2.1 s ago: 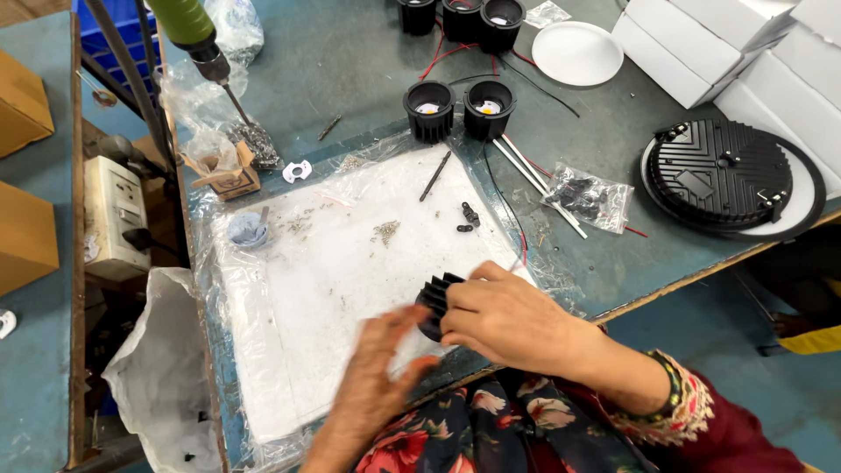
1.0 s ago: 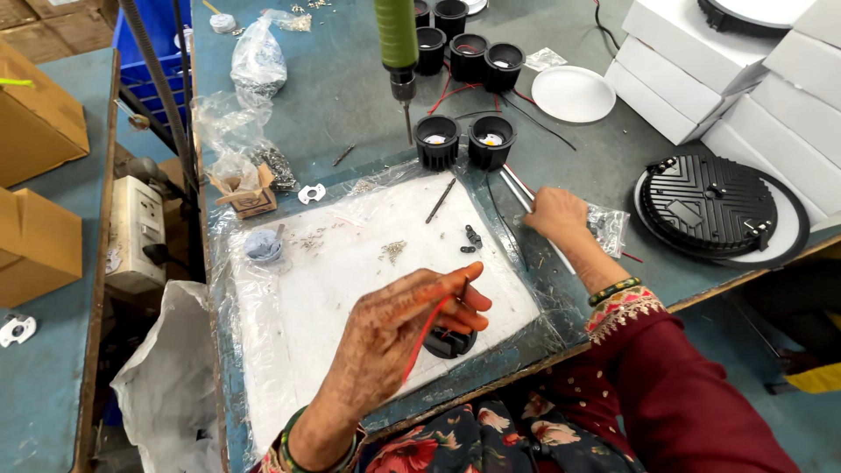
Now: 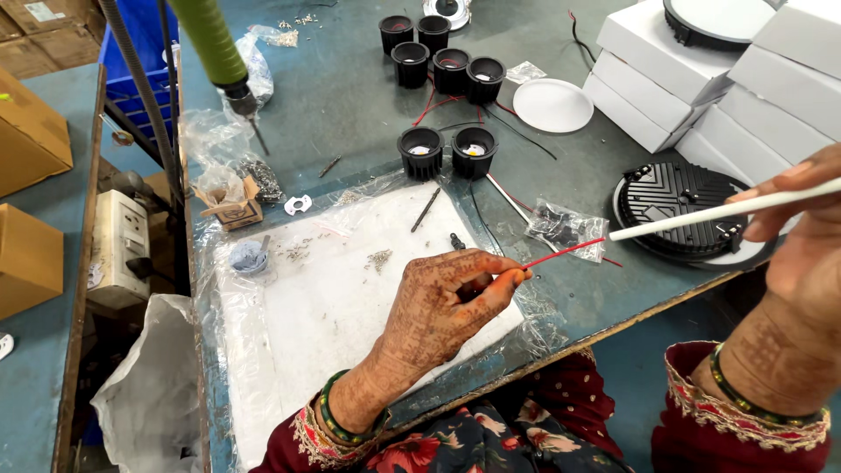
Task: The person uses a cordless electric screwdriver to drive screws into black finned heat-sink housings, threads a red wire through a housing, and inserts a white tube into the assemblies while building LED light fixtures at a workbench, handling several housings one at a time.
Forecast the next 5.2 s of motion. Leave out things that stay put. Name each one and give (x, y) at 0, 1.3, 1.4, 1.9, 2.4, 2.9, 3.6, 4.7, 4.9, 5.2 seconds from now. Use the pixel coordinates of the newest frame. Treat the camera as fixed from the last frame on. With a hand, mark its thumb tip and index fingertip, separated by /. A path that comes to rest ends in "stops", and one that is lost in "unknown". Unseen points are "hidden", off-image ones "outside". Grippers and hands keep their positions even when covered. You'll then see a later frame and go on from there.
black finned heat-sink housing: hidden hidden hidden (420, 328) (439, 326) (443, 323) (440, 332) (428, 328) stops
white sleeve tube: (729, 210) (690, 179) (708, 167) (682, 192) (529, 281) (529, 275) (481, 298) (410, 344) (407, 347) (412, 333)
red wire: (562, 252) hidden hidden (451, 333) (516, 285) (608, 217) (521, 235) (362, 335) (366, 336) (361, 307)
left hand: (515, 284)/(515, 277) (535, 294)/(528, 258) (533, 302)/(522, 257) (444, 368)/(448, 351) (455, 340)/(457, 327) (446, 346)/(446, 333) (430, 335)/(426, 311) (407, 333)/(415, 311) (392, 345)/(413, 313) (405, 305)/(413, 286)
right hand: outside/(778, 204) (655, 205)/(635, 199) (603, 234)/(588, 223) (557, 276)/(546, 260) (468, 328)/(477, 314) (476, 320)/(473, 308) (447, 341)/(445, 330) (412, 366)/(423, 346) (409, 363)/(419, 352) (405, 368)/(419, 340)

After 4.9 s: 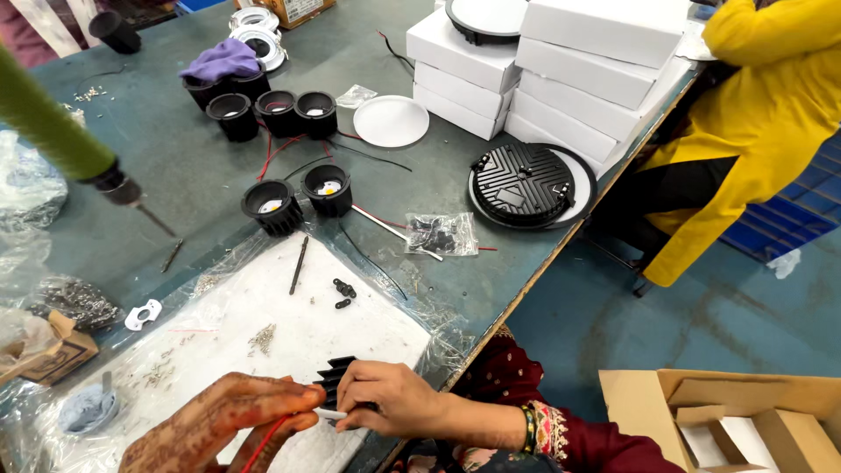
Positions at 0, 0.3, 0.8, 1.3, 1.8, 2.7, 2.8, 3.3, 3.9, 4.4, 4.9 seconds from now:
black finned heat-sink housing: (342, 384) (340, 388) (346, 392) (372, 364) (438, 284) (432, 276) (432, 278) (428, 278) (422, 285) (428, 282) (431, 286)
white sleeve tube: (330, 415) (325, 403) (335, 325) (389, 346) (361, 293) hidden hidden hidden hidden hidden hidden
red wire: (267, 440) (245, 415) (307, 220) (320, 246) (333, 273) (327, 274) (329, 272) (327, 269) stops
left hand: (302, 432)/(311, 390) (299, 386)/(299, 364) (323, 226)/(328, 220) (297, 299)/(289, 274) (429, 360)/(414, 313) (478, 357)/(415, 269) (474, 354)/(416, 270) (473, 345)/(413, 273) (455, 354)/(408, 292) (474, 350)/(410, 279) (469, 340)/(412, 273)
right hand: (338, 432)/(345, 415) (335, 439)/(342, 401) (340, 434)/(327, 373) (371, 391)/(372, 326) (475, 251)/(427, 259) (465, 261)/(426, 264) (464, 262)/(427, 263) (463, 256)/(425, 265) (455, 264)/(415, 281) (463, 263)/(422, 270) (463, 267)/(422, 270)

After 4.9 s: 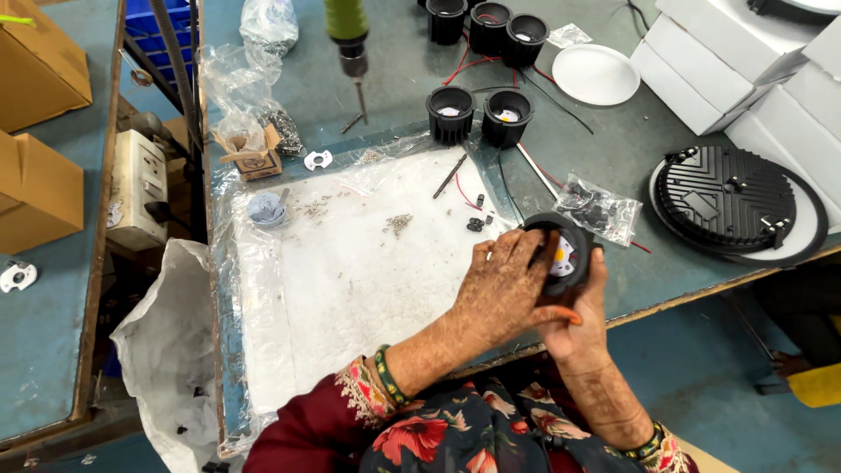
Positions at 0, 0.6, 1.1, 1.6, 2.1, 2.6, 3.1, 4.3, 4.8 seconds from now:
black finned heat-sink housing: (556, 254) (567, 248) (561, 247) (557, 250) (522, 273) (457, 293) (453, 301) stops
white sleeve tube: hidden hidden (470, 221) (509, 215) (562, 205) (468, 249) (445, 268) (467, 250) (465, 253)
red wire: (463, 191) (454, 191) (412, 203) (405, 235) (582, 87) (460, 153) hidden (465, 158) (458, 158)
left hand: (575, 320)/(550, 231) (581, 303)/(562, 233) (557, 289)/(569, 244) (499, 298)/(498, 251) (424, 269)/(416, 234) (462, 322)/(445, 264) (464, 321)/(444, 276) (463, 302)/(446, 271) (468, 309)/(454, 279)
right hand: (601, 251)/(554, 235) (613, 247)/(561, 233) (599, 246)/(548, 233) (596, 239)/(546, 230) (517, 305)/(533, 237) (460, 325)/(452, 273) (452, 333)/(449, 286) (451, 328)/(461, 281) (476, 307)/(477, 270)

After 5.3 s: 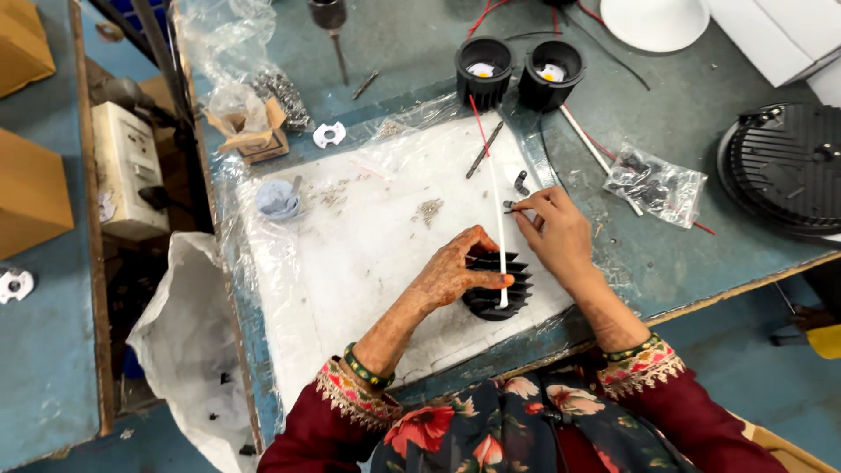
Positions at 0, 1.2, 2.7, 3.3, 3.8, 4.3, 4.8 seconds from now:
white sleeve tube: (499, 230) (503, 224) (491, 215) (494, 218) (500, 218) (503, 221) (515, 236)
red wire: (480, 125) (482, 123) (476, 106) (484, 112) (485, 124) (487, 122) (500, 107)
green electric screwdriver: (328, 13) (328, 13) (328, 13) (328, 13) (328, 13) (448, 24) (595, 38)
small black cable clamp: (510, 206) (508, 300) hidden hidden hidden hidden hidden
left hand: (509, 285)/(491, 257) (510, 281)/(497, 255) (484, 317)/(496, 299) (491, 315)/(494, 301) (498, 310)/(502, 294) (499, 306)/(503, 295) (505, 312)/(509, 301)
right hand: (516, 219)/(517, 212) (523, 309)/(523, 295) (488, 265)/(484, 248) (492, 267)/(489, 252) (500, 100)/(508, 47) unknown

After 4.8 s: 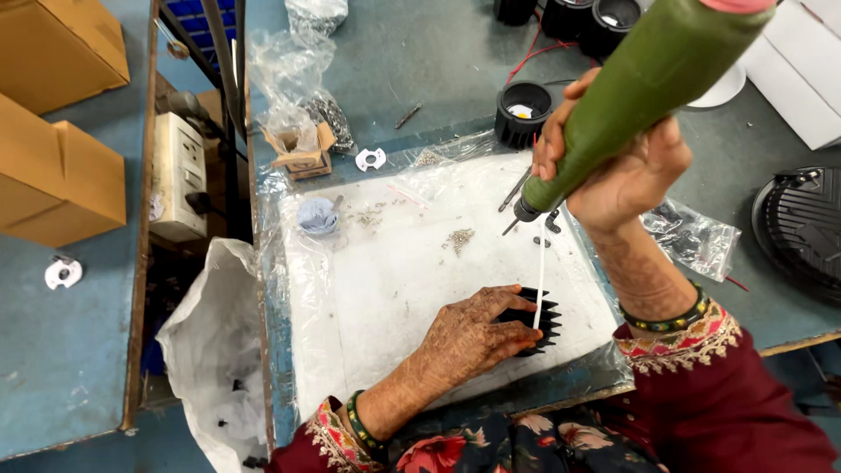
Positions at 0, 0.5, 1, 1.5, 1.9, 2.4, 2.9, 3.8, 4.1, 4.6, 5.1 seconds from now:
red wire: (536, 147) hidden hidden hidden (510, 191) (505, 197) (501, 199) (497, 199) stops
green electric screwdriver: (637, 92) (579, 110) (564, 107) (643, 99) (755, 280) (741, 312) (738, 311) (735, 314) (735, 314) (734, 316) (729, 322)
right hand: (679, 120)/(571, 104) (601, 142)/(525, 117) (582, 140)/(516, 115) (709, 133)/(587, 114) (773, 306)/outside (771, 318)/(808, 311) (812, 293)/(796, 321) (753, 323)/(789, 323) (759, 318)/(787, 325) (789, 310)/(772, 294) (769, 321)/(746, 325)

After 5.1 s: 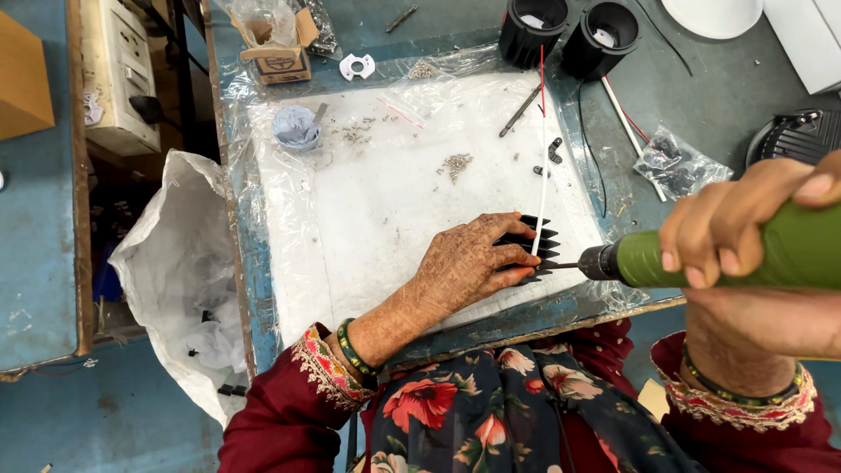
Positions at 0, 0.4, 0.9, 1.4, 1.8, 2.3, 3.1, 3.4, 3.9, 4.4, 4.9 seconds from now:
white sleeve tube: (544, 187) (544, 187) (547, 187) (551, 187) (542, 206) (537, 227) (537, 227) (537, 227) (544, 188) stops
red wire: (543, 81) (535, 82) (539, 85) (551, 81) (534, 78) (513, 56) (513, 56) (513, 56) (537, 87) (529, 88) (528, 89)
green electric screwdriver: (729, 252) (727, 244) (723, 242) (718, 223) (696, 130) (614, 78) (621, 79) (654, 80) (722, 218) (719, 214) (721, 221)
left hand: (526, 278)/(530, 265) (527, 277)/(533, 263) (528, 276)/(533, 263) (527, 274)/(531, 264) (513, 269)/(526, 242) (418, 194)/(416, 184) (418, 193)/(417, 185) (430, 210)/(425, 188) (510, 300)/(529, 218) (512, 287)/(518, 249) (513, 285)/(523, 251)
right hand: (778, 248)/(750, 254) (805, 276)/(747, 216) (826, 253)/(739, 205) (800, 242)/(816, 239) (788, 145)/(697, 107) (662, 105)/(553, 85) (667, 107)/(555, 84) (742, 85)/(628, 66) (771, 207)/(787, 215) (807, 163)/(780, 206) (744, 225)/(791, 219)

